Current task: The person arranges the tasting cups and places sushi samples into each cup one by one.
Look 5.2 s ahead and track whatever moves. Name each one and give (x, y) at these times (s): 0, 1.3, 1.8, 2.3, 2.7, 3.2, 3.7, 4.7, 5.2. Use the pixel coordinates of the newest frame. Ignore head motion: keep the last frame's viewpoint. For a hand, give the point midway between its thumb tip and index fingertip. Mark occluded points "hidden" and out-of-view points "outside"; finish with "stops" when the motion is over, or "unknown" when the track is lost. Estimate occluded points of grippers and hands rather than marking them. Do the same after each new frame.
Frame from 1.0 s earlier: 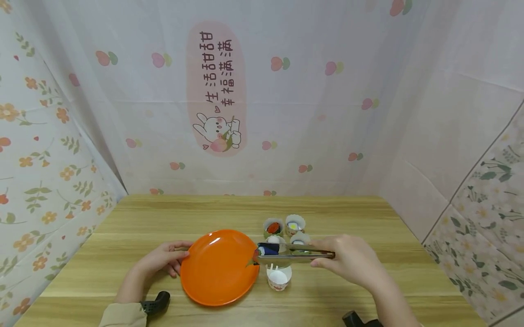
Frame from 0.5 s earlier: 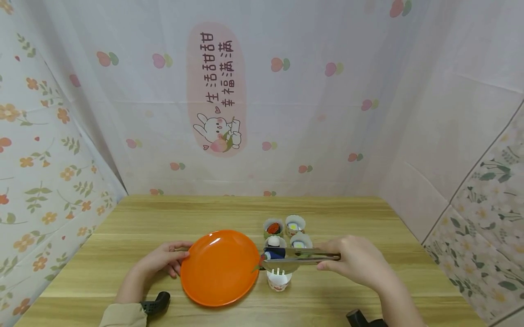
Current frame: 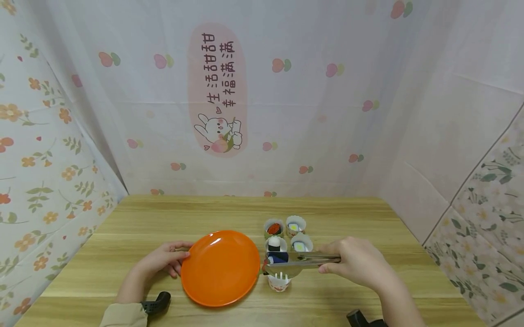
metal tongs: (301, 260) (301, 259) (300, 255) (301, 248) (302, 244) (310, 236) (318, 227) (331, 225) (335, 224)
sushi piece with red and green topping: (268, 264) (273, 283) stops
right hand: (320, 262) (318, 262) (314, 257) (316, 253) (318, 252) (323, 245) (332, 239) (341, 234) (345, 233)

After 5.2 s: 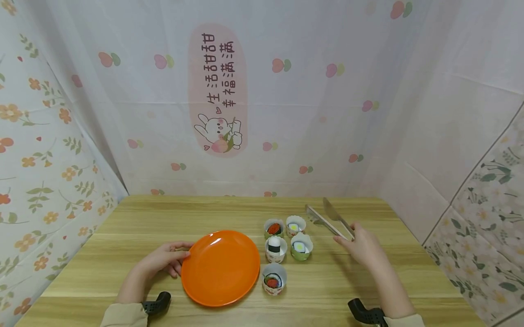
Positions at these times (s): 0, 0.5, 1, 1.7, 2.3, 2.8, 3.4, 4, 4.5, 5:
metal tongs: (335, 224) (339, 223) (345, 223) (348, 227) (347, 229) stops
right hand: (345, 233) (349, 233) (354, 233) (359, 238) (357, 240) (357, 241) (355, 243) stops

